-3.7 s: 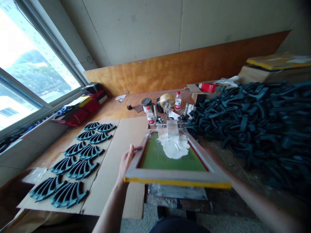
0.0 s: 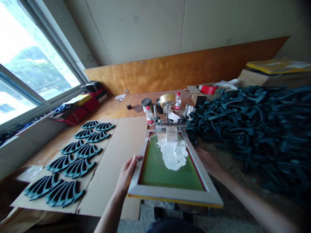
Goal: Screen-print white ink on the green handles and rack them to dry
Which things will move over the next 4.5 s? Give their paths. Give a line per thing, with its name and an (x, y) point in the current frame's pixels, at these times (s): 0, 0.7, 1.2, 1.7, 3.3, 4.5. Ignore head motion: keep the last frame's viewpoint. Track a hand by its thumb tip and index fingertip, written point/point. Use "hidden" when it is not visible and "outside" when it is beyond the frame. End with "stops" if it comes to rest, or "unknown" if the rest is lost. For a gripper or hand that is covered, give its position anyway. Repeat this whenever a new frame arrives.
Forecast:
screen-printing frame with green mesh: (173, 166) (170, 167) (170, 168) (174, 120) (172, 165) (170, 168)
ink squeegee: (172, 135) (179, 163) (172, 141) hidden (172, 135) (171, 141)
green plastic handle: hidden hidden hidden (176, 163) hidden (128, 169)
left hand: (137, 156)/(142, 156) (145, 169)/(145, 164) (143, 165)/(142, 159) (130, 125)/(138, 126) (135, 156)/(141, 156) (143, 165)/(141, 158)
right hand: (193, 149)/(188, 146) (180, 167)/(177, 171) (173, 146)/(168, 138) (181, 161)/(184, 161) (193, 151)/(189, 152) (171, 147)/(167, 135)

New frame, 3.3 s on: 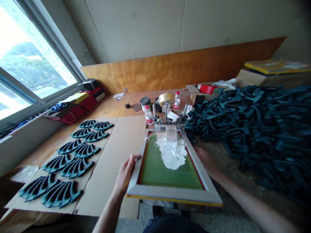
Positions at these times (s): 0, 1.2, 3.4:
ink squeegee: (171, 134) (170, 141) (170, 132)
left hand: (134, 156)/(140, 155) (142, 165)/(139, 157) (133, 153)/(140, 153)
right hand: (192, 151)/(188, 151) (170, 146)/(166, 135) unknown

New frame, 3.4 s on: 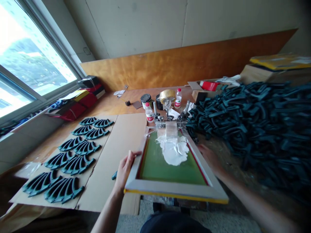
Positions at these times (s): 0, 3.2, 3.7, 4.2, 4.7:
screen-printing frame with green mesh: (173, 161) (173, 117) (169, 164) stops
ink squeegee: (171, 130) (171, 130) (171, 130) (177, 161) (170, 138)
left hand: (133, 151)/(140, 151) (127, 119)/(138, 124) (144, 165)/(142, 158) (144, 165)/(143, 160) (141, 160)/(140, 154)

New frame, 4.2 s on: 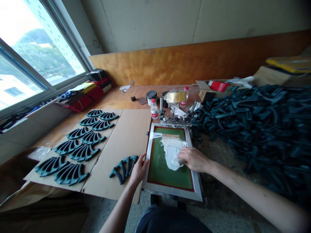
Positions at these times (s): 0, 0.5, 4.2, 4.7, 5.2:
screen-printing frame with green mesh: (171, 160) (172, 161) (207, 138) (198, 119) (176, 152)
ink squeegee: (181, 157) (175, 135) (175, 109) stops
left hand: (147, 159)/(146, 154) (145, 153)/(144, 148) (136, 126)/(135, 124) (135, 117)/(138, 119) (142, 134)/(147, 139)
right hand: (184, 161)/(181, 165) (177, 139)/(174, 128) unknown

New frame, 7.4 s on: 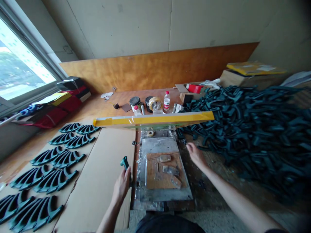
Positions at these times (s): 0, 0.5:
green plastic handle: (184, 141) (174, 154)
right hand: (187, 147)/(186, 149) (181, 158)/(176, 152)

